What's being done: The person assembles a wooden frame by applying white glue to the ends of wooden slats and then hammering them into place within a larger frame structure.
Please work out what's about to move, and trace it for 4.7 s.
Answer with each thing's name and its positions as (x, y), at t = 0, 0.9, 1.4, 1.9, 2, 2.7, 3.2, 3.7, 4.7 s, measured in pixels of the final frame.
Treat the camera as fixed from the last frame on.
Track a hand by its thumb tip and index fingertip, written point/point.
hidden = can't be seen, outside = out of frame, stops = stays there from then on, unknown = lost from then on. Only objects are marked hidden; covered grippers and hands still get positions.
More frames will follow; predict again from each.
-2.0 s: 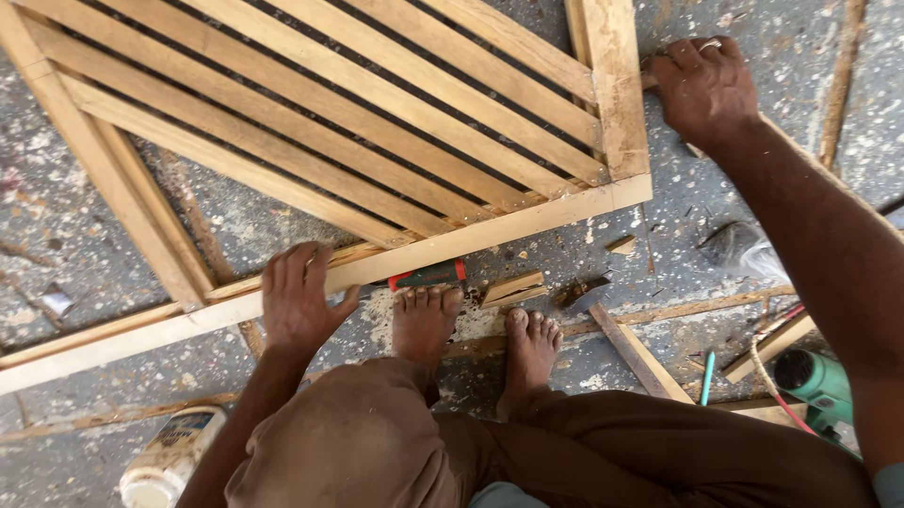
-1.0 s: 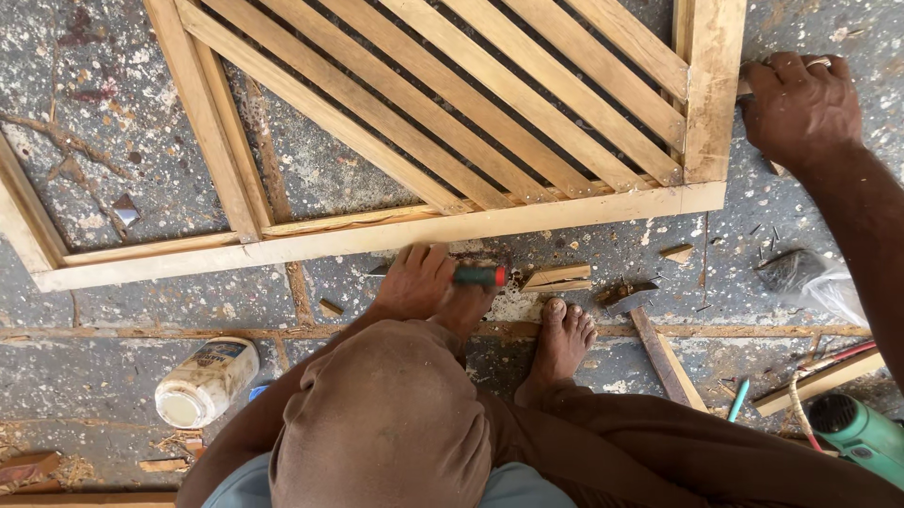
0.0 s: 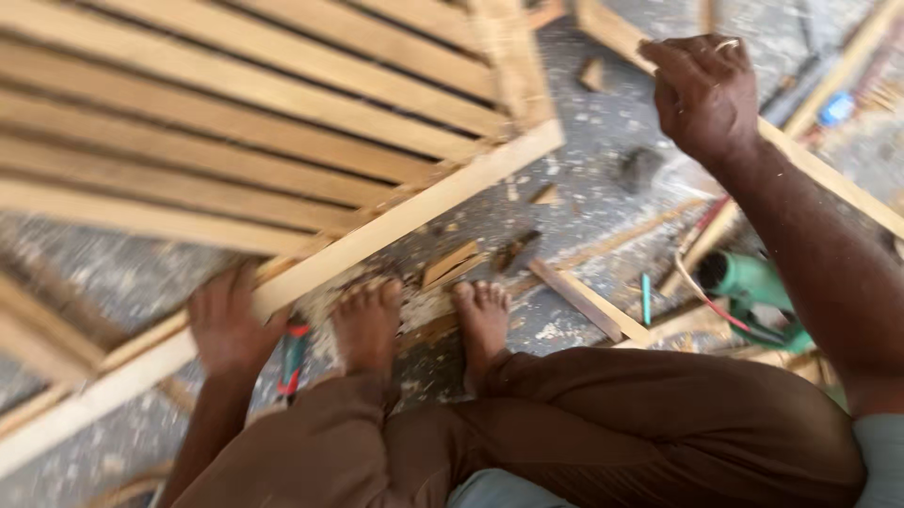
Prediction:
white plastic glue jar: outside outside outside (65, 488) (62, 491) (129, 273) (168, 258) (185, 257) (219, 249)
left hand: (286, 299)/(251, 262) (222, 427)/(96, 499) (118, 497)/outside outside/(18, 489) (81, 490)/(12, 501) (179, 296)/(29, 309) (203, 277)/(155, 277) (196, 272)/(179, 281) (266, 271)/(198, 266)
right hand: (675, 71)/(649, 58) (555, 183)/(545, 166) unknown

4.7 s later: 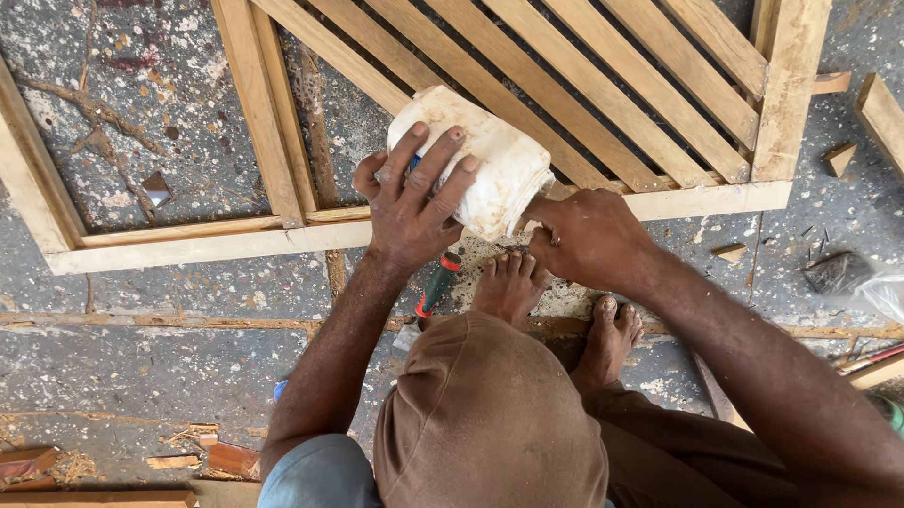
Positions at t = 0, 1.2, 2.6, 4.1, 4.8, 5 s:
white plastic glue jar: (470, 161) (375, 145) (345, 147) stops
left hand: (488, 197)/(469, 162) (413, 170)/(313, 126) (398, 166)/(300, 154) stops
right hand: (535, 239)/(525, 217) (613, 244)/(580, 201) (612, 234)/(579, 205) (546, 251)/(530, 202) (557, 252)/(545, 204) (557, 250)/(539, 205)

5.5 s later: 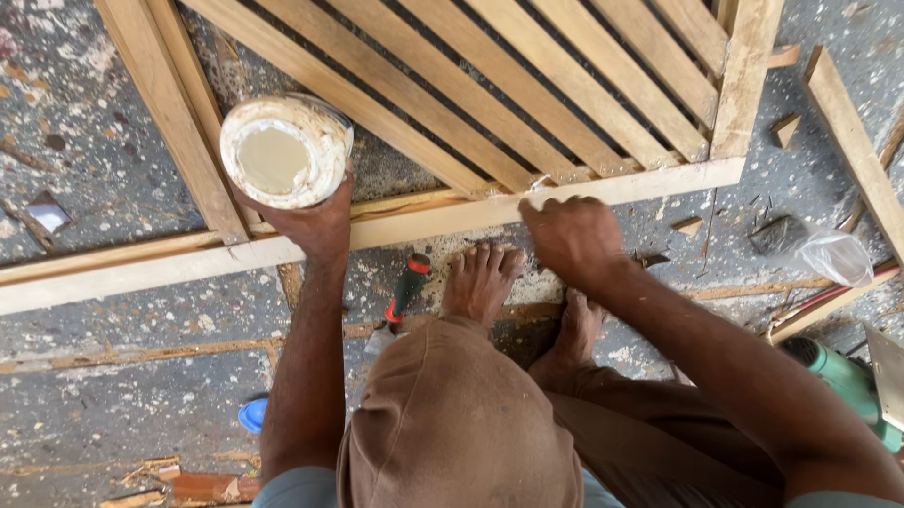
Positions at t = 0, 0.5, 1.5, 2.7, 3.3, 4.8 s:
left hand: (349, 163)/(229, 163) (350, 164)/(229, 168) (348, 160)/(228, 164) (347, 162)/(224, 165) (346, 161)/(224, 160) (337, 158)/(214, 153)
right hand: (548, 226)/(527, 195) (579, 207)/(554, 177) (569, 214)/(529, 179) (518, 254)/(498, 195) (507, 249)/(500, 189) (584, 224)/(561, 180)

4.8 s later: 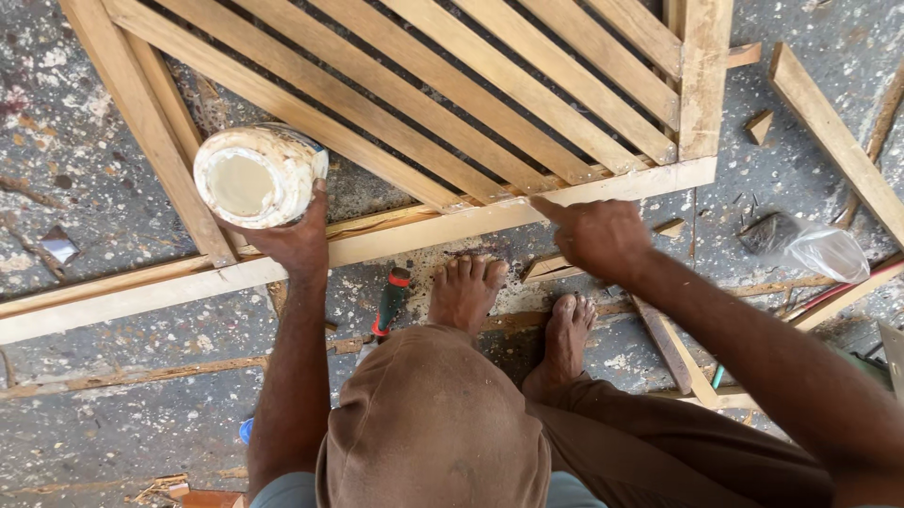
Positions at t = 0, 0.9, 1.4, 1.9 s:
white plastic glue jar: (260, 175) (207, 279) (7, 398) (189, 190)
left hand: (319, 181)/(202, 184) (374, 275)/(313, 272) (113, 374)/outside (257, 241)/(141, 195)
right hand: (565, 232)/(540, 190) (555, 199)/(522, 181) (521, 105)/(490, 58) (422, 269)/(350, 230)

